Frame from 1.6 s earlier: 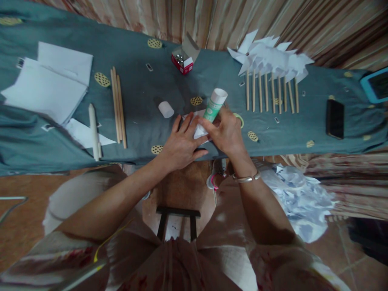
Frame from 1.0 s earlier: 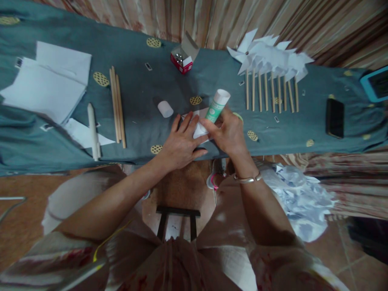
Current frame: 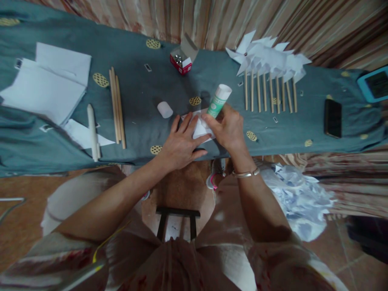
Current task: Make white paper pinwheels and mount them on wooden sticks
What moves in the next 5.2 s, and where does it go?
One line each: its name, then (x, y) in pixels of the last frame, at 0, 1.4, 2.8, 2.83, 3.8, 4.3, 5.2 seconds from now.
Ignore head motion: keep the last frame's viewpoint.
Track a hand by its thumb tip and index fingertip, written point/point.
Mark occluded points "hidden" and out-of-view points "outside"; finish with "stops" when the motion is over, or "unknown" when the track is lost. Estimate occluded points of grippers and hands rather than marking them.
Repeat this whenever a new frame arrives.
green and white glue stick: (219, 101) (239, 100) (214, 104) (214, 104) (210, 107) (207, 108) (166, 101)
translucent white glue cap: (165, 110) hidden (179, 115) (179, 116) (182, 117) (182, 118) (145, 115)
left hand: (205, 153)/(210, 137) (192, 131)/(199, 112) (188, 122)/(182, 114) (189, 122)/(183, 114) (194, 125)/(185, 113) (193, 125)/(185, 114) (160, 114)/(153, 115)
right hand: (203, 115)/(211, 115) (237, 91)/(229, 99) (211, 100)/(211, 108) (211, 100)/(211, 108) (207, 103)/(204, 111) (199, 104)/(198, 114) (212, 110)/(209, 115)

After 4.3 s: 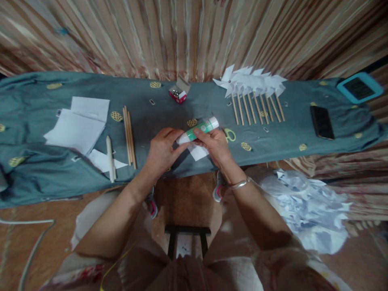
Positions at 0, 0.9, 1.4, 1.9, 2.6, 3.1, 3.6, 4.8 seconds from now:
green and white glue stick: (202, 129) (168, 126) stops
translucent white glue cap: (182, 139) (153, 140) stops
slit white paper square for pinwheel: (198, 149) (198, 149) (198, 149) (205, 139) (208, 143) stops
left hand: (192, 144)/(185, 135) (164, 137)/(159, 139) (176, 146)/(172, 135) (194, 154)/(196, 154) (199, 159)/(200, 159) (199, 160)/(201, 157) (198, 158)/(201, 158) (198, 157)/(201, 157)
right hand: (194, 129)/(195, 135) (206, 131)/(205, 134) (209, 139)/(205, 138) (214, 145)/(205, 143) (203, 158)/(203, 154) (204, 156)/(203, 158) (203, 156)/(204, 157) (209, 156)/(199, 152)

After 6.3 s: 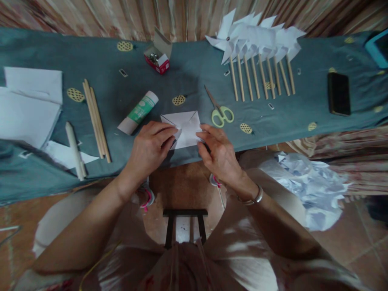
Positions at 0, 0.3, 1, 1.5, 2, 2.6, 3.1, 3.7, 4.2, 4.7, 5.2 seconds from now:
left hand: (174, 137)/(178, 133) (183, 146)/(180, 133) (182, 146)/(184, 146) (179, 149)/(184, 149) (181, 152)/(181, 153) (181, 152)/(182, 153) (180, 152)/(181, 152) (180, 151)/(182, 152) (180, 151)/(180, 152) (180, 150)/(182, 150) (169, 141)/(172, 138)
right hand: (200, 144)/(193, 137) (198, 144)/(192, 138) (198, 148)/(191, 139) (193, 144)/(190, 143) (186, 144)/(184, 146) (185, 145)/(185, 146) (185, 145)/(183, 147) (188, 146)/(177, 145) (182, 149)/(174, 146) (196, 141)/(184, 135) (201, 140)/(190, 134)

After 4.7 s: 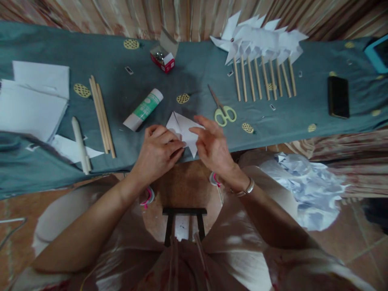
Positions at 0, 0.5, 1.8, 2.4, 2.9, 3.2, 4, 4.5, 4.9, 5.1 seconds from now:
left hand: (183, 147)/(185, 147) (173, 138)/(176, 136) (182, 150)/(187, 151) (183, 151)/(188, 148) stops
right hand: (199, 139)/(187, 132) (204, 138)/(194, 132) (193, 140)/(191, 141) (189, 140)/(189, 140) (189, 140)/(189, 139) (191, 140)/(190, 141) (191, 138)/(189, 141) (191, 138)/(188, 139) (190, 137)/(184, 136) (190, 138)/(182, 139)

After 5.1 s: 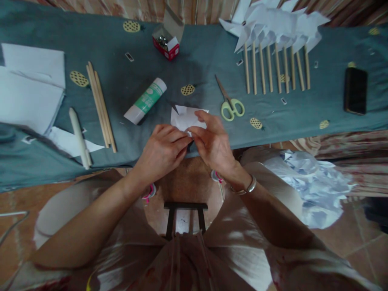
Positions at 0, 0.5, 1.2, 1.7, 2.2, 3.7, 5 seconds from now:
slit white paper square for pinwheel: (187, 120) (185, 119) (185, 118) (186, 119) (189, 124) (182, 132) (182, 130)
left hand: (187, 145)/(191, 142) (189, 145)/(190, 144) (188, 144)/(189, 144) (187, 145)/(190, 143) (177, 138)/(182, 136) (178, 152)/(180, 151) (180, 156)/(185, 151)
right hand: (195, 133)/(186, 133) (191, 137)/(184, 135) (191, 138)/(184, 133) (194, 135)/(185, 133) (204, 125)/(196, 118) (193, 145)/(189, 145) (188, 141)/(188, 142)

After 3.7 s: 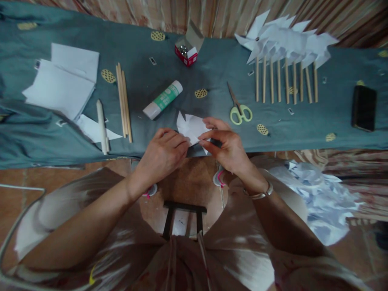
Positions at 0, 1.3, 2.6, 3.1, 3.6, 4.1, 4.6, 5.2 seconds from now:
slit white paper square for pinwheel: (193, 129) (192, 128) (193, 128) (191, 127) (190, 126) (196, 121) (186, 118) (183, 118)
left hand: (187, 147)/(189, 147) (189, 151)/(193, 148) (189, 151)/(194, 149) (189, 150)/(193, 147) (189, 142)/(192, 139) (180, 122)/(175, 113) (185, 118)/(190, 124) (188, 121)/(188, 124)
right hand: (202, 142)/(198, 142) (197, 139)/(196, 140) (198, 141)/(192, 138) (194, 150)/(186, 138) (193, 143)/(187, 140) (206, 132)/(195, 130) (193, 131)/(184, 128) (194, 141)/(185, 124)

